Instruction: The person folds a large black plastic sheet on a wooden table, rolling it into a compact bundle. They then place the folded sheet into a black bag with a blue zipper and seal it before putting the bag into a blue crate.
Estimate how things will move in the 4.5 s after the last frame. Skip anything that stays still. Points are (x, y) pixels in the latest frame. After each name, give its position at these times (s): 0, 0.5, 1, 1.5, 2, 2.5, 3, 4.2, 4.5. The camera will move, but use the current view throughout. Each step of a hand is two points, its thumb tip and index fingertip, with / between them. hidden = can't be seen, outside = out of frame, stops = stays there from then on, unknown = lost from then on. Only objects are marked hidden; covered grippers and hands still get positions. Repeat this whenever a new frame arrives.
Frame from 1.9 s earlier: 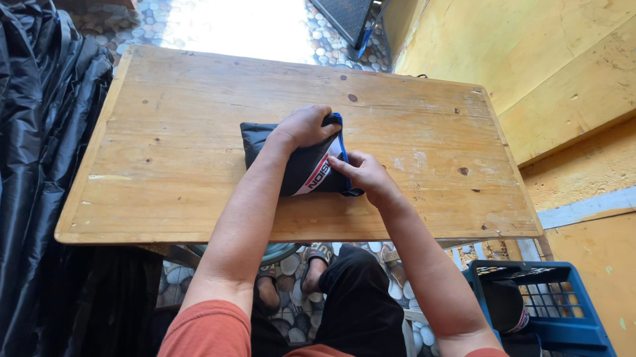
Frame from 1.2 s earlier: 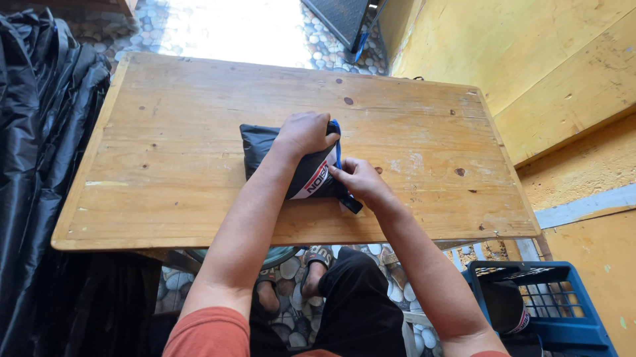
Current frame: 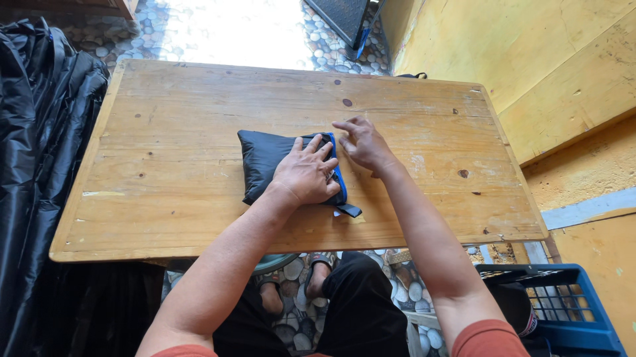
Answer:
left hand: (334, 183)/(335, 164) (335, 183)/(335, 163) (337, 184)/(335, 163) (342, 183)/(334, 163) (346, 180)/(335, 160) (345, 177)/(337, 153) (345, 175)/(332, 139) stops
right hand: (341, 139)/(334, 125) (337, 136)/(329, 125) (334, 138)/(333, 134) (333, 139)/(338, 137) (336, 139)/(340, 138) (343, 144)/(348, 144) (342, 139)/(345, 138) stops

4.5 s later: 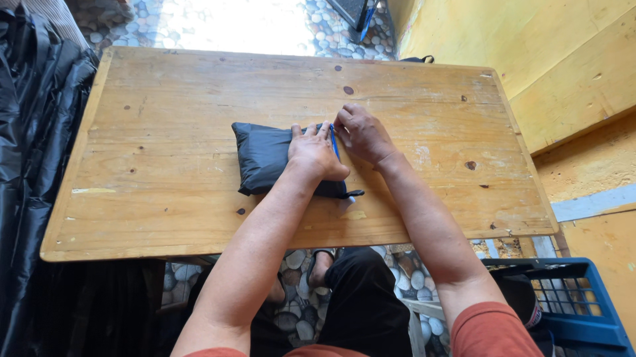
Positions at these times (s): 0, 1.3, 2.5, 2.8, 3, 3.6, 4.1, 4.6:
black pouch with blue zipper: (289, 160) (289, 159) (289, 158) (280, 160) (284, 162) (288, 164) (298, 167) (313, 164)
left hand: (346, 166)/(328, 130) (345, 167)/(331, 130) (347, 159)/(330, 125) (315, 111)/(299, 79) (270, 121)/(275, 94) (292, 155)/(278, 125) (292, 150)/(281, 127) (302, 149)/(252, 130)
right hand: (337, 130)/(341, 127) (347, 155)/(351, 155) (361, 160)/(354, 157) (312, 135)/(316, 110) (278, 158)/(280, 137) (278, 156)/(282, 131) (295, 159)/(301, 134) (330, 155)/(372, 134)

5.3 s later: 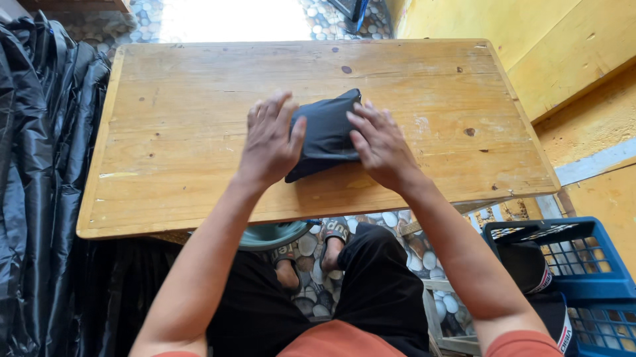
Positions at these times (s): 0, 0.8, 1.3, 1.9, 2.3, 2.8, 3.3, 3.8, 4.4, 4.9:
black pouch with blue zipper: (320, 135) (321, 141) (322, 142) (323, 150) (328, 148) (354, 155) (397, 154) (568, 259) outside outside
left hand: (303, 121)/(298, 110) (325, 120)/(308, 99) (320, 119)/(309, 99) (320, 126)/(314, 116) (325, 124)/(272, 116) (338, 132)/(322, 136) (383, 137)/(368, 133) (544, 248)/(516, 232) outside outside
right hand: (354, 135)/(346, 115) (310, 120)/(320, 103) (317, 108)/(319, 96) (322, 116)/(324, 112) (338, 121)/(377, 115) (359, 125)/(378, 128) (415, 136)/(422, 129) (591, 234)/(611, 201) outside outside

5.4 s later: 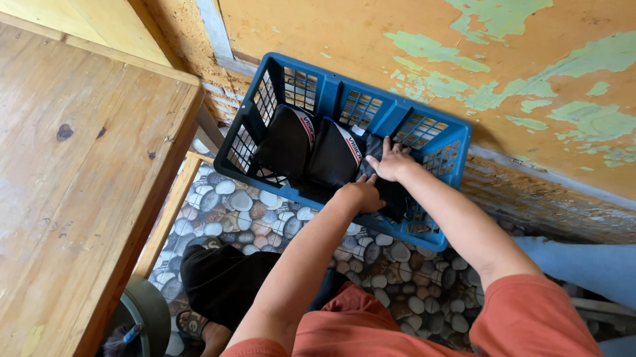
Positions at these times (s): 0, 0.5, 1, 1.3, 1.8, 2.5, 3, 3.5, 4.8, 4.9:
left hand: (384, 205)/(374, 202) (381, 200)/(366, 202) (115, 260)/(112, 253) outside outside outside outside outside outside outside
right hand: (366, 157)/(388, 139) (370, 166)/(391, 141) (190, 180)/(183, 169) outside outside outside outside outside outside outside

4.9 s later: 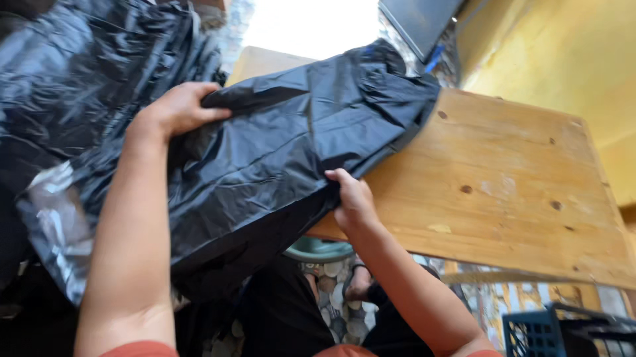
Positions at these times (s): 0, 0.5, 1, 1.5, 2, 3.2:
black plastic sheet with silver band: (273, 154) (416, 143) (432, 145) (429, 150) stops
left hand: (233, 116)/(228, 103) (409, 159)/(403, 126) (360, 166)/(363, 161) (379, 209)/(372, 180) (381, 210)/(374, 181) (368, 169)/(364, 167)
right hand: (325, 169)/(334, 171) (440, 184)/(437, 181) (455, 174)/(444, 178) (429, 230)/(412, 245) (359, 225)/(364, 211) (506, 300)/(490, 294)

